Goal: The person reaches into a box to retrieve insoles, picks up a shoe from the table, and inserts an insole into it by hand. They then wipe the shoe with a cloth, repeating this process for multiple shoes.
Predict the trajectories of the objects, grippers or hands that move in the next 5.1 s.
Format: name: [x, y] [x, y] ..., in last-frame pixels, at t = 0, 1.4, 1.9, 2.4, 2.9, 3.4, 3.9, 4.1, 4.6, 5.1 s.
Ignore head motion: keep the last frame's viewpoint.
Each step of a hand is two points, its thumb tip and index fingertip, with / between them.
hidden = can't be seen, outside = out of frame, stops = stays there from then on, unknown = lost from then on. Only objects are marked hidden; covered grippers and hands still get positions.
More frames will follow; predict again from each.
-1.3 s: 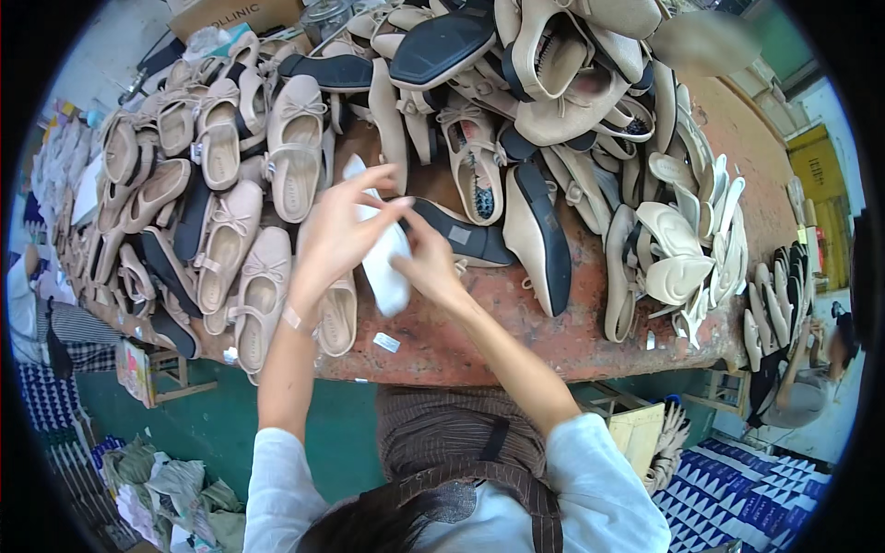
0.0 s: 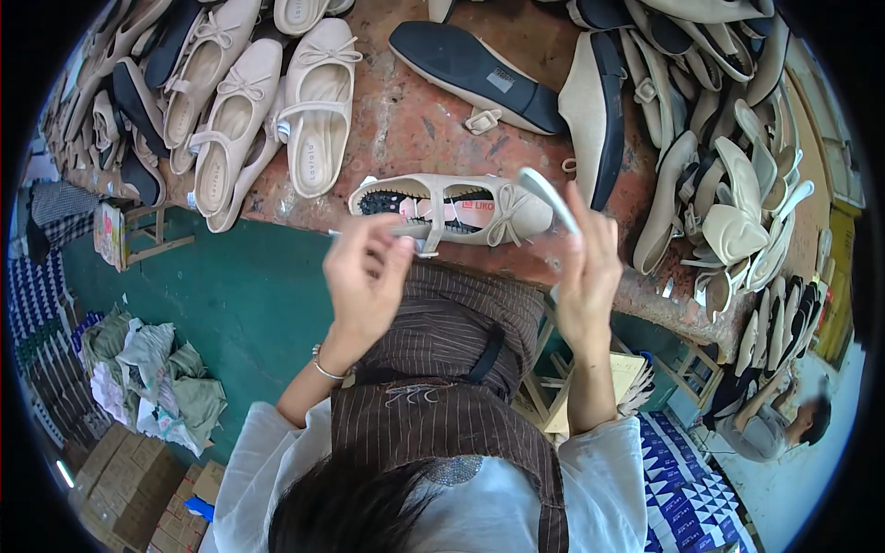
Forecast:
beige bow flat shoe: [451, 210] [444, 209] [449, 199] [445, 199] [451, 208] [451, 204] [493, 192] [494, 190] [494, 187] [482, 180]
cream insole: [550, 205] [530, 225] [472, 216] [466, 215] [467, 223] [460, 206] [483, 240] [477, 247] [488, 200] hidden
left hand: [408, 232]/[409, 221] [360, 217]/[345, 195] [396, 240]/[366, 185] [385, 215]/[370, 190] [376, 202]/[370, 194] [365, 193]/[363, 198] [477, 307]/[486, 271] [469, 301]/[481, 266] [469, 305]/[474, 267] [461, 296]/[469, 269]
right hand: [557, 234]/[570, 188] [502, 248]/[494, 226] [425, 227]/[409, 213] [411, 224]/[402, 217] [410, 229]/[396, 209] [449, 244]/[446, 231] [484, 268]/[494, 250] [476, 258]/[473, 214] [488, 214]/[498, 184] [471, 193]/[474, 179]

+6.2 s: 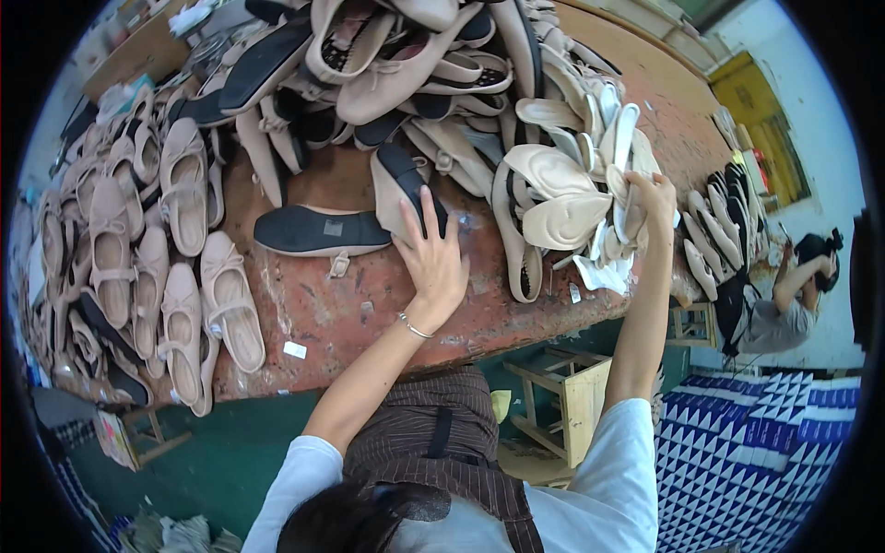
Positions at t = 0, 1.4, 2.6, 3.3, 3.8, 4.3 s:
beige bow flat shoe: [407, 196] [356, 336] [354, 339] [376, 328] [415, 307] [418, 306]
cream insole: [636, 187] [428, 330] [365, 339] [381, 322] [418, 342] [427, 317]
left hand: [459, 262]/[451, 218] [366, 368]/[349, 361] [306, 352]/[299, 347] [343, 370]/[338, 374] [434, 402]/[435, 370] [433, 395]/[430, 364]
right hand: [630, 173]/[656, 177] [436, 352]/[422, 326] [354, 358]/[339, 353] [391, 316]/[383, 303] [417, 351]/[408, 332] [411, 347]/[411, 309]

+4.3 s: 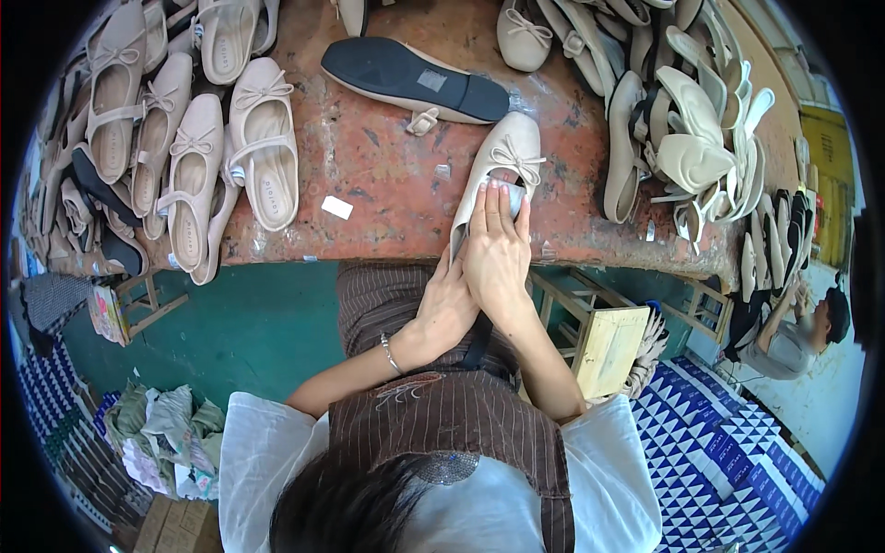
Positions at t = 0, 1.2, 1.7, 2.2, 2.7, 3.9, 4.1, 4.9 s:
cream insole: [503, 202] [491, 187] hidden hidden hidden hidden hidden hidden
beige bow flat shoe: [415, 82] [415, 82] [415, 82] [442, 71] [432, 193] stops
cream insole: hidden hidden [717, 185] [695, 187] [540, 257] [450, 192] stops
left hand: [483, 291]/[490, 255] [488, 265]/[488, 235] [120, 86]/[92, 80] [444, 104]/[467, 57] [363, 235]/[324, 200] [394, 229]/[349, 187] [382, 213]/[351, 187] [353, 193]/[352, 195]
right hand: [475, 231]/[488, 188] [488, 202]/[483, 193] [724, 159]/[699, 179] [709, 194]/[711, 178] [541, 206]/[519, 178] [421, 212]/[408, 200] [409, 215]/[399, 207] [434, 229]/[411, 205]

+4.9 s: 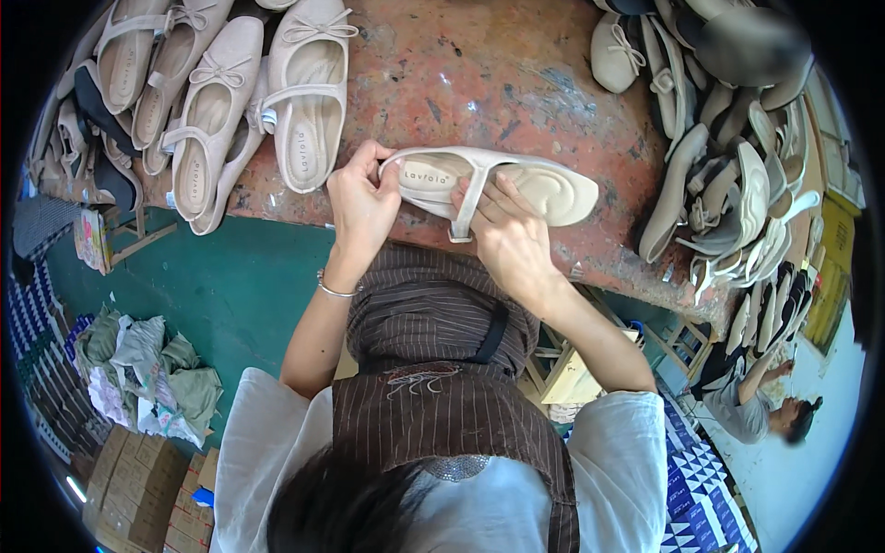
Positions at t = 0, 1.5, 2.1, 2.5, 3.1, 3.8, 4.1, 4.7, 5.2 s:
beige bow flat shoe: [484, 180] [513, 141] [512, 141] [515, 143] [496, 130] hidden hidden hidden hidden
cream insole: [492, 187] [497, 144] [501, 150] [511, 143] hidden hidden hidden hidden hidden
beige bow flat shoe: hidden hidden hidden hidden hidden hidden hidden [522, 166] [470, 190]
cream insole: hidden hidden hidden hidden hidden [725, 187] [729, 194] [677, 295] [605, 266]
left hand: [393, 163]/[391, 164] [499, 260]/[511, 218] [494, 254]/[504, 212] [495, 250]/[503, 216] [480, 251]/[491, 209] unknown
right hand: [473, 223]/[455, 192] [505, 169]/[510, 119] [495, 171]/[513, 120] [504, 160]/[529, 122] [483, 131]/[491, 119] [719, 234]/[739, 227] [719, 244]/[732, 237] [670, 283]/[666, 268] [631, 246]/[639, 199]

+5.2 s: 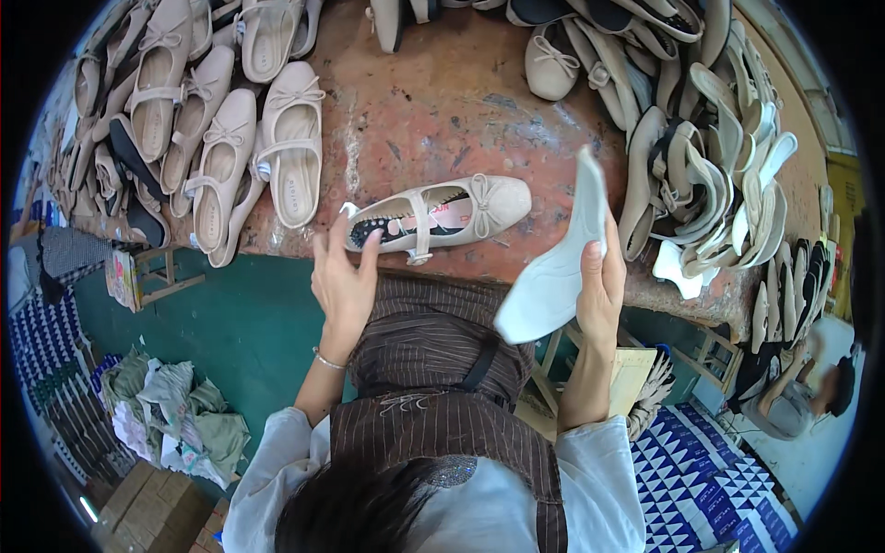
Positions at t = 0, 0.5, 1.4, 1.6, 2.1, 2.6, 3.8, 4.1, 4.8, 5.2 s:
beige bow flat shoe: [437, 217] [439, 218] [445, 221] [446, 223] [442, 216] [450, 188] [457, 164] [442, 159] hidden hidden
cream insole: [564, 263] [476, 222] [451, 227] [452, 230] [447, 219] [448, 175] [453, 172] hidden hidden hidden
left hand: [373, 233]/[341, 207] [392, 243]/[354, 195] [389, 219]/[365, 198] [381, 216]/[364, 202] [364, 200]/[362, 202] [440, 268]/[426, 268] [465, 265]/[467, 233] [455, 261]/[457, 231] [77, 120]/[71, 123] outside
right hand: [583, 235]/[589, 190] [453, 245]/[441, 231] [420, 239]/[401, 217] [421, 245]/[400, 217] [432, 246]/[426, 230] [472, 151]/[492, 122] [443, 172]/[450, 146] [429, 170]/[441, 142] [655, 280]/[676, 266] [672, 280]/[685, 268]

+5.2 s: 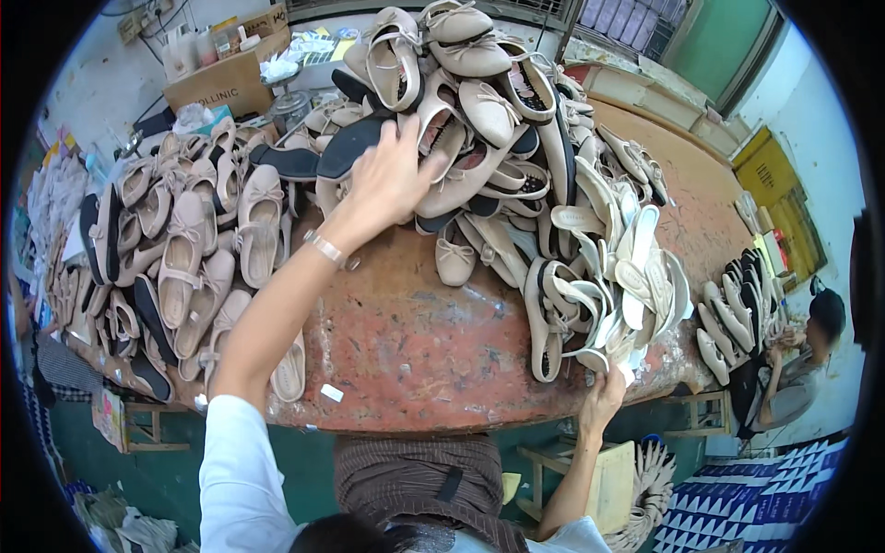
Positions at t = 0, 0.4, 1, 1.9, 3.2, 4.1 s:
beige bow flat shoe: [437, 122] [365, 255] [397, 381] [413, 400] [423, 392] [418, 350]
cream insole: [608, 362] [611, 358] [578, 389] [428, 394] [408, 392] [400, 355]
left hand: [429, 161]/[408, 125] [328, 307]/[341, 294] [347, 390]/[356, 380] [370, 409]/[338, 379] [345, 381]/[341, 385] [424, 434]/[421, 410]
right hand: [598, 378]/[606, 363] [598, 376]/[599, 377] [582, 382]/[581, 381] [429, 412]/[413, 400] [411, 417]/[396, 405] [404, 369]/[397, 338]

